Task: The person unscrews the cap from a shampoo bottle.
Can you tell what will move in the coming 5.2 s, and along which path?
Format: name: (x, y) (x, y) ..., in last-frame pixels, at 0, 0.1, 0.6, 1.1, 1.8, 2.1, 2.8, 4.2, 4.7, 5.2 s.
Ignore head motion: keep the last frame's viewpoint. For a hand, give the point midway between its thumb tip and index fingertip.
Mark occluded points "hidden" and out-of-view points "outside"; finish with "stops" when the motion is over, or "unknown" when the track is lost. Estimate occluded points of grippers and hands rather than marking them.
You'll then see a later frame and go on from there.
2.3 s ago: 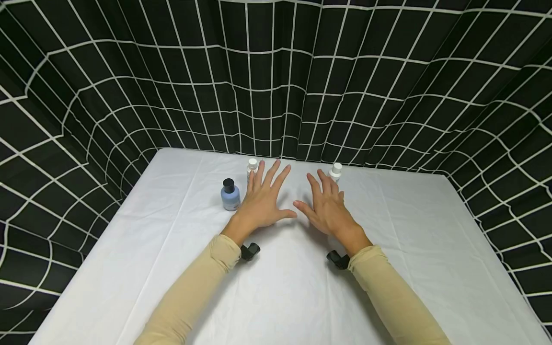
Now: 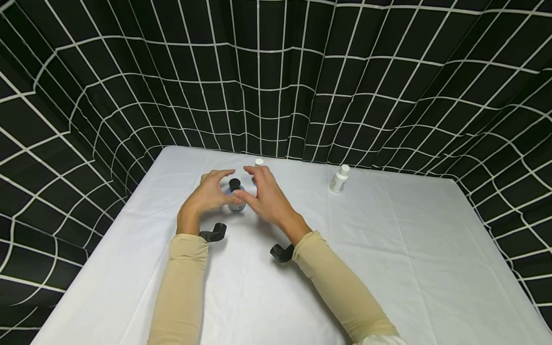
blue shampoo bottle: (236, 202) (236, 202) (234, 199) (234, 197) (259, 198) (274, 198) (288, 194) (292, 198) stops
black screw cap: (235, 184) (235, 184) (235, 185) (238, 184) (265, 189) (279, 187) (296, 182) (303, 186) (297, 187) (302, 188)
left hand: (244, 185) (244, 186) (243, 200) (245, 200) (271, 199) (284, 199) (298, 193) (303, 202) (300, 198) (303, 202)
right hand: (246, 179) (241, 181) (236, 185) (239, 183) (267, 188) (280, 187) (299, 181) (302, 191) (296, 187) (302, 181)

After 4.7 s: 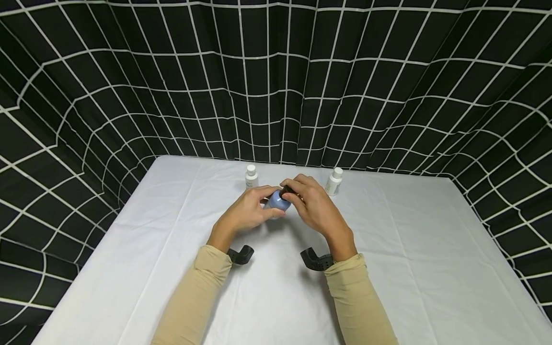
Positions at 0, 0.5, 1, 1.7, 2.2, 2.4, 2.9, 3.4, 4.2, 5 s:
right hand: (286, 192) (292, 186) (294, 193) (292, 188) stops

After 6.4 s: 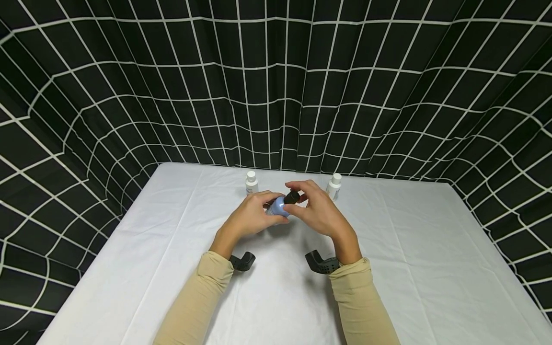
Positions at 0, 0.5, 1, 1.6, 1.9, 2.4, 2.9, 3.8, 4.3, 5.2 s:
blue shampoo bottle: (279, 208) (281, 209) (279, 208) (278, 206) (273, 200) (255, 190) (236, 181) (210, 176) (207, 183) (207, 194)
black screw cap: (292, 197) (295, 198) (293, 197) (294, 193) (295, 187) (290, 188) (271, 199) (234, 202) (232, 203) (229, 212)
left hand: (293, 209) (294, 212) (293, 210) (290, 207) (284, 202) (266, 191) (247, 179) (222, 174) (218, 180) (217, 189)
right hand: (291, 195) (294, 199) (292, 197) (295, 192) (299, 188) (295, 188) (275, 199) (240, 204) (236, 205) (234, 215)

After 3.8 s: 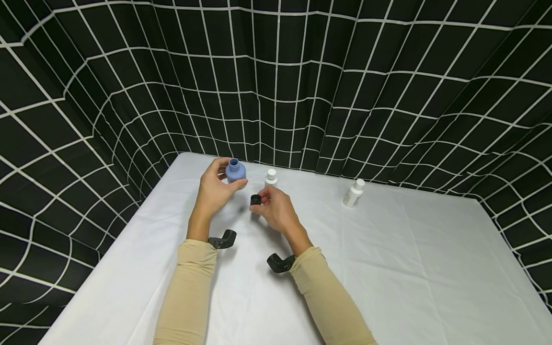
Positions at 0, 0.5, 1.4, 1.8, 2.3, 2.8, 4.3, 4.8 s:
blue shampoo bottle: (235, 172) (229, 178) (228, 190) stops
black screw cap: (255, 200) (252, 201) (248, 209) stops
left hand: (245, 170) (239, 176) (237, 185) (237, 186) (238, 179) (245, 163) (273, 177) (278, 180)
right hand: (260, 203) (256, 203) (252, 213) (253, 214) (257, 213) (276, 196) (284, 175) (284, 173)

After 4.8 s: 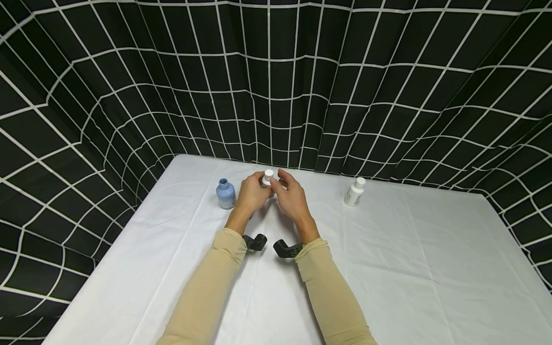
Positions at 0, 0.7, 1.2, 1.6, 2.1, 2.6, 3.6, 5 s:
small white bottle with blue label: (267, 181) (275, 184) (288, 180) (295, 179) (297, 178) (302, 181) (315, 192) (315, 196)
left hand: (276, 180) (282, 184) (297, 180) (305, 180) (306, 179) (315, 184) (331, 197) (328, 204)
right hand: (281, 174) (282, 179) (294, 172) (301, 172) (305, 170) (311, 173) (326, 187) (325, 189)

